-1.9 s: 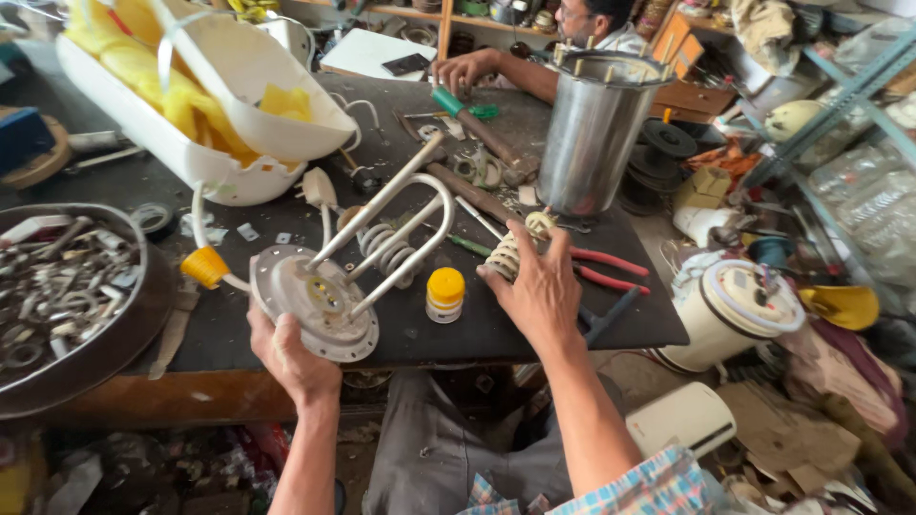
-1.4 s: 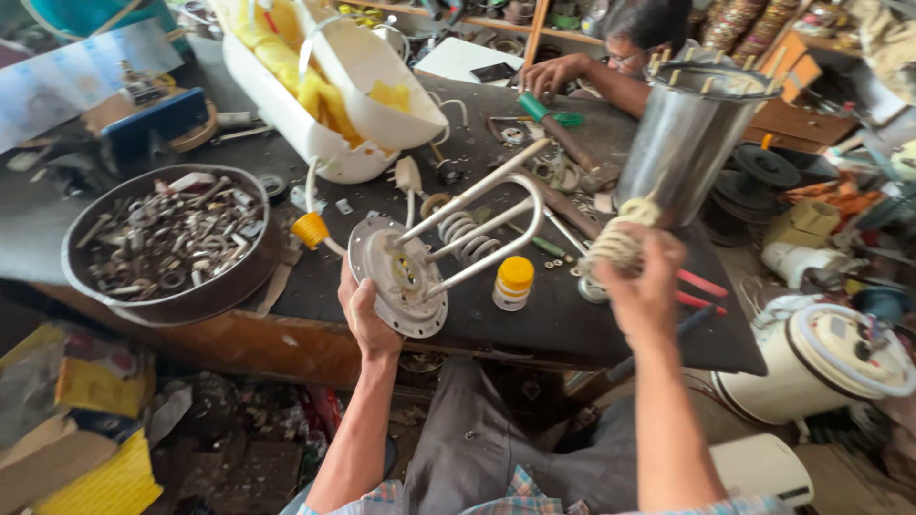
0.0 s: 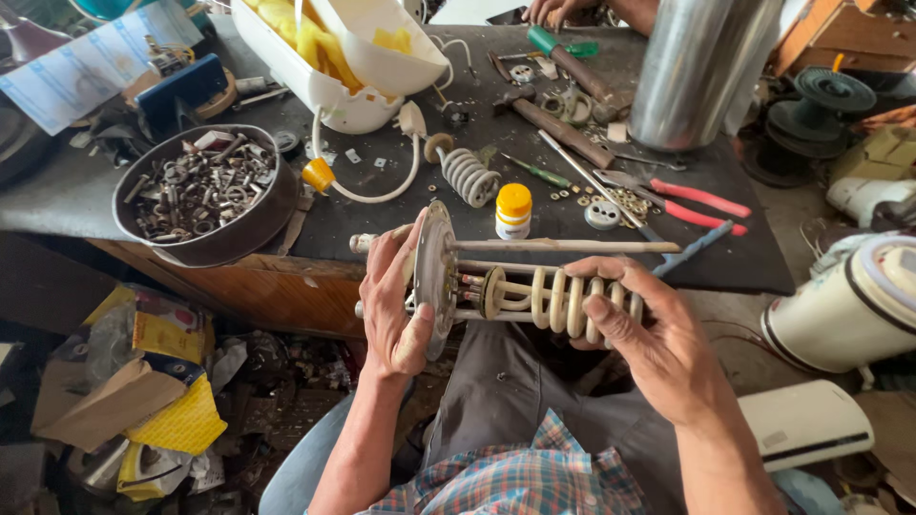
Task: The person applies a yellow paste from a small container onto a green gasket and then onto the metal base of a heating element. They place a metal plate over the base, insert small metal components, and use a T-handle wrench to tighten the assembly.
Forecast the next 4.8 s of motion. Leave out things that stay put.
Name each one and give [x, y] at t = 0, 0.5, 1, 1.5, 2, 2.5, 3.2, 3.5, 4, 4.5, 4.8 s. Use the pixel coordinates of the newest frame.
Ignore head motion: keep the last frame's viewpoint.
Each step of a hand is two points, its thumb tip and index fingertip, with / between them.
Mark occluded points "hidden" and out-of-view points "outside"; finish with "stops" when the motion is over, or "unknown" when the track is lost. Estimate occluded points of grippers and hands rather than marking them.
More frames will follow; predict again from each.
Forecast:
round metal flange plate with pipes: [435, 279] [446, 287] [463, 284] [489, 288] [559, 312] [640, 370] [614, 367] [607, 355] [569, 352] [534, 358] [510, 348]
cream coiled heating element: [568, 300] [579, 318] [581, 325] [596, 346] [642, 395] [654, 429] hidden hidden hidden hidden hidden
left hand: [432, 306]/[421, 216] [444, 316]/[433, 220] [464, 322]/[455, 222] [496, 334]/[491, 223] [560, 365]/[572, 263] [640, 440]/[666, 331] [516, 376]/[509, 378] [513, 349]/[541, 332] [533, 362]/[542, 341] [498, 368]/[499, 346] [476, 360]/[474, 332]
right hand: [594, 303]/[569, 275] [607, 344]/[594, 287] [626, 332]/[612, 302] [627, 385]/[623, 326] [675, 441]/[680, 384] [683, 449]/[681, 413] [675, 432]/[660, 396] [650, 415]/[632, 385] [612, 391]/[588, 370] [603, 407]/[563, 394] [606, 413]/[587, 390]

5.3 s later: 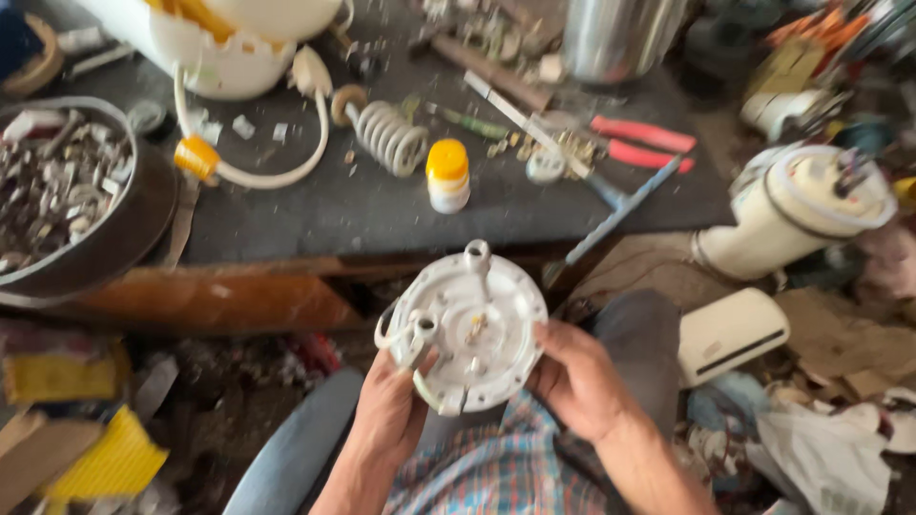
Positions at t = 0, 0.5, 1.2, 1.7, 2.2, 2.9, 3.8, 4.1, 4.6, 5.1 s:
round metal flange plate with pipes: [469, 332] [447, 327] [439, 337] [448, 334] [454, 339] [456, 339] [452, 343] [450, 341] [448, 343] [462, 324]
small round grey disc with holes: [544, 166] [544, 166] [547, 168] [555, 155] [472, 331] [444, 342] [444, 340] [442, 336] [445, 335] [471, 328]
left hand: [430, 352]/[425, 320] [418, 341]/[403, 304] [410, 350]/[409, 315] [409, 350]/[416, 313] [422, 350]/[430, 310] [423, 349]/[430, 310] [419, 351]/[428, 315] [415, 351]/[425, 313] [421, 354]/[434, 312] [444, 339]/[453, 300]
right hand: [545, 325]/[519, 325] [520, 309]/[488, 298] [557, 192]/[532, 145] [562, 169]/[550, 139] [513, 342]/[496, 306] [478, 358]/[471, 314] [462, 363]/[475, 323] [458, 359]/[473, 319] [463, 361]/[466, 316] [495, 351]/[478, 300]

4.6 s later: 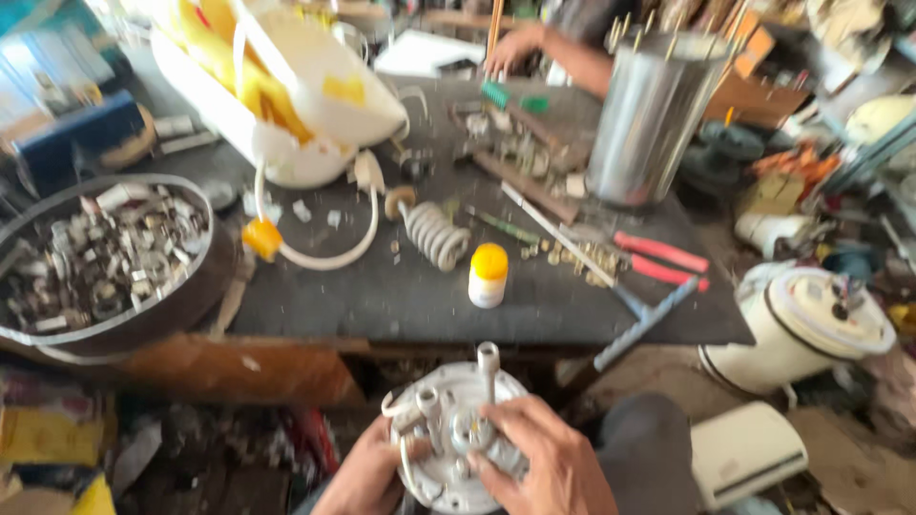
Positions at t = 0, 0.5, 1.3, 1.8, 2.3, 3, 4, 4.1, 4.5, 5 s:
round metal flange plate with pipes: [461, 436] [474, 416] [480, 430] [481, 431] [484, 434] [485, 436] [486, 438] [486, 437] [488, 439] [464, 443]
small round grey disc with holes: [471, 431] [492, 422] [490, 421] [494, 418] [499, 425] [501, 428] [501, 436] [500, 438] [499, 443] [468, 445]
left hand: [433, 446]/[448, 401] [456, 431]/[466, 388] [454, 434]/[468, 395] [454, 433]/[469, 390] [455, 434]/[467, 392] [456, 435]/[468, 393] [457, 437]/[467, 392] [458, 439]/[467, 394] [456, 438]/[465, 390] [422, 446]/[437, 400]
right hand: [480, 459]/[486, 410] [509, 450]/[495, 392] [500, 458]/[498, 403] [502, 450]/[500, 385] [511, 457]/[504, 391] [513, 462]/[498, 392] [514, 469]/[509, 403] [516, 468]/[506, 398] [519, 465]/[491, 396] [618, 346]/[619, 319]

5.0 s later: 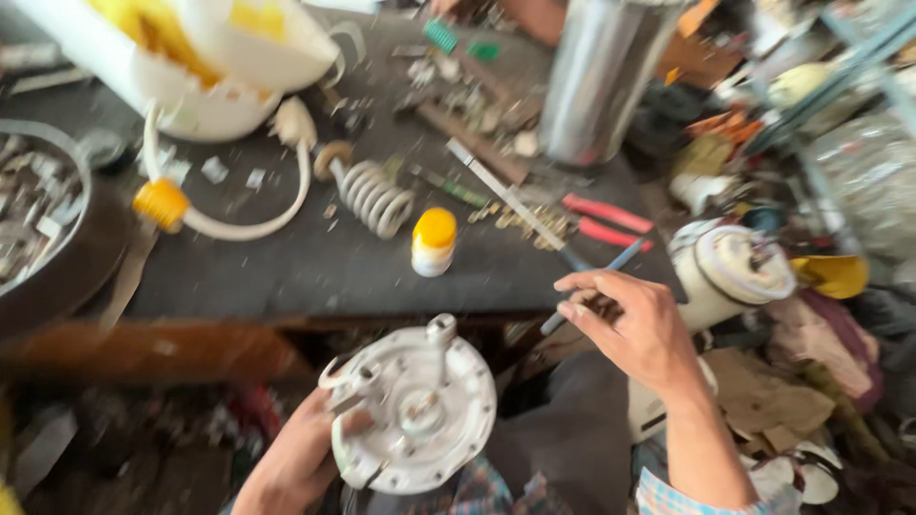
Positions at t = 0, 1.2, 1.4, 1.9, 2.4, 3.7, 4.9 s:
round metal flange plate with pipes: [415, 411] [377, 407] [379, 407] [387, 403] [402, 391] [400, 382] [404, 380]
small round grey disc with holes: [419, 412] [383, 412] [386, 412] [393, 402] [407, 394] [404, 386] [414, 386]
small brass nut: hidden hidden hidden hidden [512, 214] [443, 357] [393, 386]
left hand: [371, 418]/[387, 370] [337, 405]/[339, 376] [340, 408]/[341, 373] [345, 416]/[356, 380] [362, 407]/[368, 361] [353, 393]/[371, 347] [367, 389]/[381, 349]
right hand: [565, 309]/[566, 283] [545, 208]/[541, 199] [536, 230]/[531, 219] [514, 238]/[508, 223] [514, 217]/[521, 206] [457, 359]/[451, 352] [423, 388]/[416, 382]

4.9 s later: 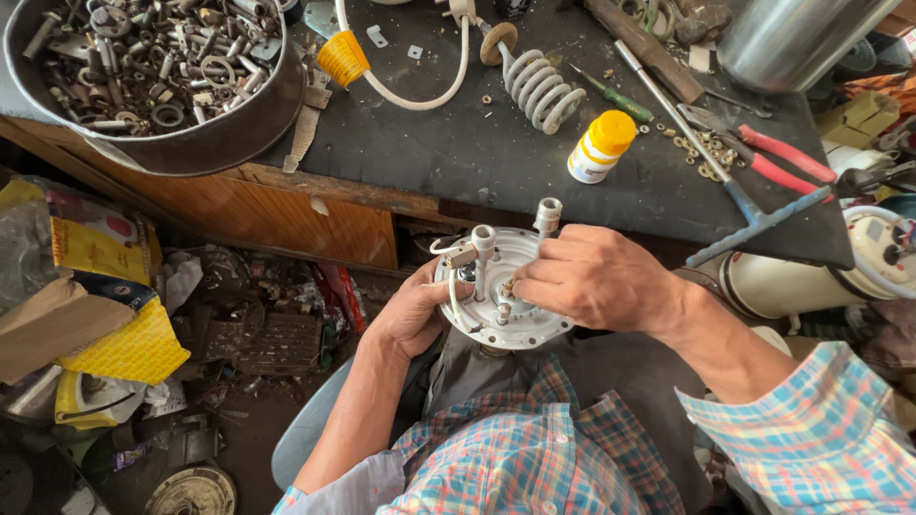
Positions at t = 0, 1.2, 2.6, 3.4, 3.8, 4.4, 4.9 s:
round metal flange plate with pipes: [504, 289] [505, 292] [478, 303] [488, 299] [496, 293] [497, 293] [477, 298]
small round grey disc with holes: [512, 296] [513, 296] [486, 307] [498, 301] [504, 298] [505, 299] [483, 302]
left hand: [471, 289]/[483, 256] [470, 289]/[481, 257] [445, 294]/[460, 272] [457, 295]/[475, 268] [465, 290]/[481, 259] [465, 292]/[480, 259] [439, 292]/[453, 274]
right hand: [538, 296]/[531, 289] [534, 303]/[529, 286] [507, 300]/[497, 274] [500, 302]/[504, 275] [524, 300]/[499, 279] [519, 296]/[513, 272] [648, 170]/[640, 158]

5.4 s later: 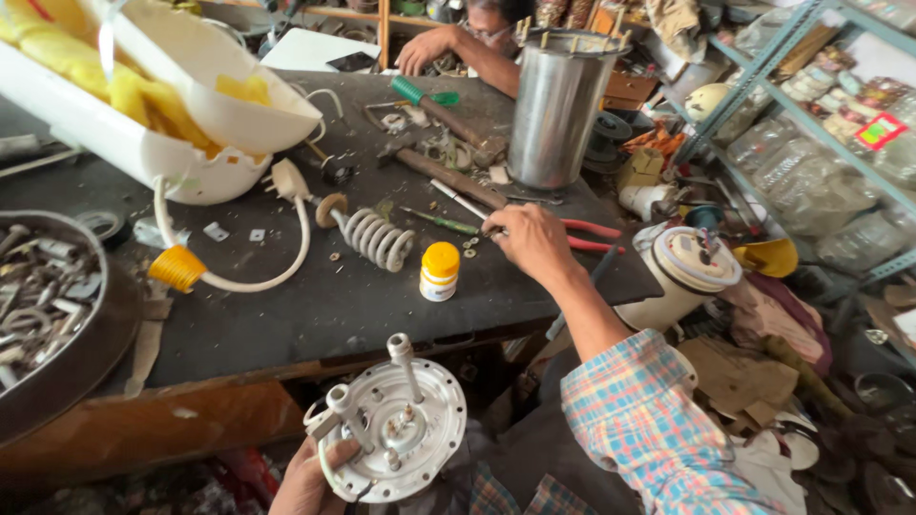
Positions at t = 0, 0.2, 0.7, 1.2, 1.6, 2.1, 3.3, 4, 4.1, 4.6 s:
round metal flange plate with pipes: [392, 429] [402, 424] [414, 418] stops
small round grey disc with holes: [402, 431] [408, 425] [424, 419] stops
small brass nut: [487, 233] [471, 267] [412, 394] [417, 413] stops
left hand: [356, 437]/[361, 404] [359, 439]/[370, 402] [376, 433]/[384, 386] [382, 428]/[387, 386] [384, 430]/[394, 387] [387, 431]/[399, 388] [386, 426]/[393, 387] stops
right hand: [490, 234]/[482, 221] [497, 225]/[490, 215] [424, 406]/[407, 384] [427, 415]/[398, 382] [433, 417]/[406, 391] [427, 423]/[405, 392] [429, 421]/[405, 388] stops

